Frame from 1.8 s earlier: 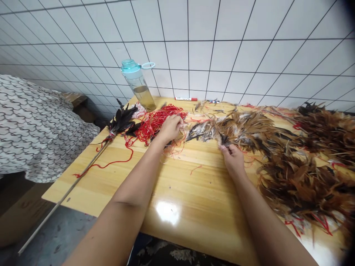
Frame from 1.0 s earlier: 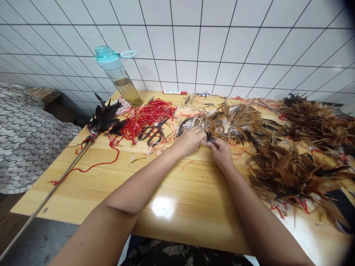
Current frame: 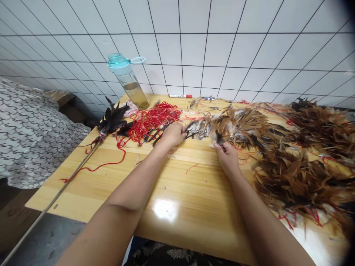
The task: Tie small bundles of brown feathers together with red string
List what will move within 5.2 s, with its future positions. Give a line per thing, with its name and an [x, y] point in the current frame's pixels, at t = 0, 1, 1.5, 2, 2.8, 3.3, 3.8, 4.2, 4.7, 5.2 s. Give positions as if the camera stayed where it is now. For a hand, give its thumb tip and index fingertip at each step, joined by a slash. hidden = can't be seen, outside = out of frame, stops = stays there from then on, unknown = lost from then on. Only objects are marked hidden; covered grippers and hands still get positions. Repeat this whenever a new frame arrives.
single black feather: [189, 134] [204, 139] [203, 135] [208, 133] [209, 128] [213, 137] [211, 139] [204, 131] [203, 131] [205, 134]
left hand: [185, 134]/[183, 134] [201, 142]/[197, 142] [198, 137]/[198, 139] [211, 143]/[207, 141] [209, 139]/[205, 138] [214, 143]/[210, 143] [217, 147]/[209, 145] [215, 139]/[210, 139] [216, 142]/[210, 143] [215, 145]/[209, 143]

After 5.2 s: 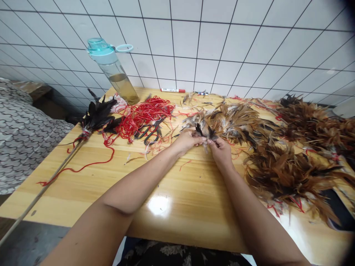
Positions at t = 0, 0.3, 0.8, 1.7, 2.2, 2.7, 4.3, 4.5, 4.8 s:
small bundle of dark brown feathers: [211, 134] [210, 135] [210, 135] [208, 137] [206, 136] [207, 135] [226, 129] [221, 130] [217, 129]
left hand: [208, 141]/[203, 139] [210, 142]/[203, 139] [208, 140]/[206, 138] [208, 143]/[202, 143] [206, 141]/[202, 142] [211, 142]/[207, 140] [205, 146]/[207, 148] [204, 142]/[204, 145] [203, 138]/[204, 141]
right hand: [208, 141]/[209, 146] [208, 141]/[208, 146] [207, 141]/[208, 146] [206, 143]/[208, 150] [205, 143]/[204, 148] [207, 143]/[208, 149] [220, 134]/[218, 139] [216, 137]/[214, 141] [214, 138]/[212, 142]

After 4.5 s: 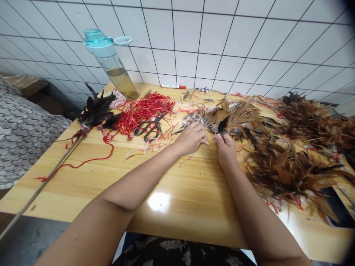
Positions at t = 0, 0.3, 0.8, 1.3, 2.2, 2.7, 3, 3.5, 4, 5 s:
small bundle of dark brown feathers: [222, 127] [218, 126] [214, 128] [209, 130] [217, 127] [213, 129] [209, 130] [209, 130] [224, 125] [221, 125]
left hand: [205, 139]/[204, 142] [204, 135]/[204, 138] [205, 134]/[205, 137] [205, 135]/[206, 138] [198, 136]/[199, 137] [201, 135]/[202, 136] [201, 135]/[202, 136] [203, 129]/[205, 124] [190, 125]/[193, 123] [202, 134]/[205, 134]
right hand: [216, 134]/[214, 138] [214, 135]/[212, 139] [213, 137]/[210, 140] [208, 139]/[210, 145] [212, 137]/[211, 140] [211, 138]/[211, 143] [209, 139]/[211, 145] [209, 140]/[208, 143] [218, 133]/[215, 137] [215, 135]/[213, 138]

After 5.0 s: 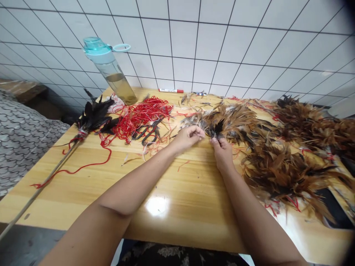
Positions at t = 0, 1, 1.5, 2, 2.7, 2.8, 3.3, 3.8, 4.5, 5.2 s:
small bundle of dark brown feathers: [218, 129] [214, 130] [208, 133] [210, 133] [215, 130] [214, 130] [207, 133] [208, 134] [212, 132] [216, 130]
left hand: [200, 137]/[203, 138] [202, 137]/[201, 139] [203, 138]/[201, 140] [201, 134]/[202, 132] [197, 147]/[199, 149] [198, 145]/[198, 147] [199, 139]/[199, 140] [200, 139]/[199, 141] [194, 128]/[196, 126] [207, 143]/[207, 140]
right hand: [212, 138]/[210, 141] [210, 139]/[208, 143] [208, 142]/[209, 147] [207, 141]/[207, 145] [210, 139]/[209, 142] [210, 140]/[208, 143] [207, 142]/[208, 147] [206, 142]/[207, 146] [207, 141]/[207, 145] [210, 139]/[208, 142]

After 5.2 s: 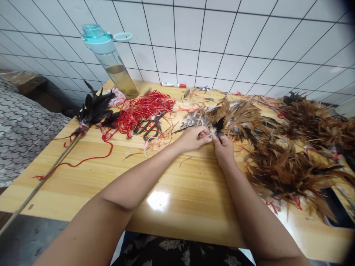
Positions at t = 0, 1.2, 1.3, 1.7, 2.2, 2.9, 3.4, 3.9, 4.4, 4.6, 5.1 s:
small bundle of dark brown feathers: [219, 126] [209, 131] [209, 131] [217, 127] [211, 131] [202, 127] [207, 129] [205, 130] [203, 128] [200, 125] [206, 129]
left hand: [210, 139]/[209, 137] [206, 137]/[204, 139] [206, 137]/[205, 139] [199, 127]/[199, 128] [207, 138]/[207, 140] [209, 133]/[200, 136] [209, 136]/[202, 139] [213, 139]/[210, 135] [214, 138]/[207, 138] [206, 135]/[201, 138] [204, 140]/[206, 139]
right hand: [213, 136]/[211, 138] [207, 139]/[207, 145] [207, 139]/[207, 144] [212, 137]/[211, 141] [209, 140]/[206, 145] [206, 139]/[203, 141] [205, 140]/[206, 146] [210, 139]/[210, 145] [208, 139]/[207, 144] [214, 135]/[211, 138] [213, 136]/[211, 139]

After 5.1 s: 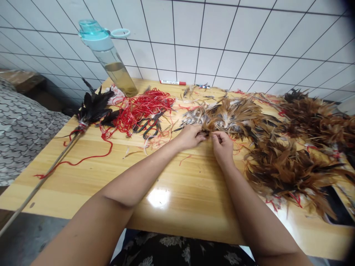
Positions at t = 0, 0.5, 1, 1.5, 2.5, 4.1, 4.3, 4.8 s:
small bundle of dark brown feathers: [206, 127] [201, 124] [202, 126] [206, 130] [199, 120] [211, 120] [210, 118] [216, 116]
small grey-brown feather: hidden hidden hidden hidden hidden hidden [181, 98] [189, 90]
left hand: [204, 138]/[206, 137] [207, 134]/[203, 135] [212, 138]/[209, 134] [214, 141]/[210, 137] [204, 132]/[204, 128] [192, 110]/[194, 109] [181, 101]/[183, 100] [188, 102]/[189, 103]
right hand: [214, 135]/[211, 137] [208, 136]/[207, 137] [206, 138]/[208, 143] [208, 137]/[208, 145] [200, 133]/[201, 138] [207, 127]/[207, 134] [207, 126]/[206, 132] [212, 125]/[213, 130]

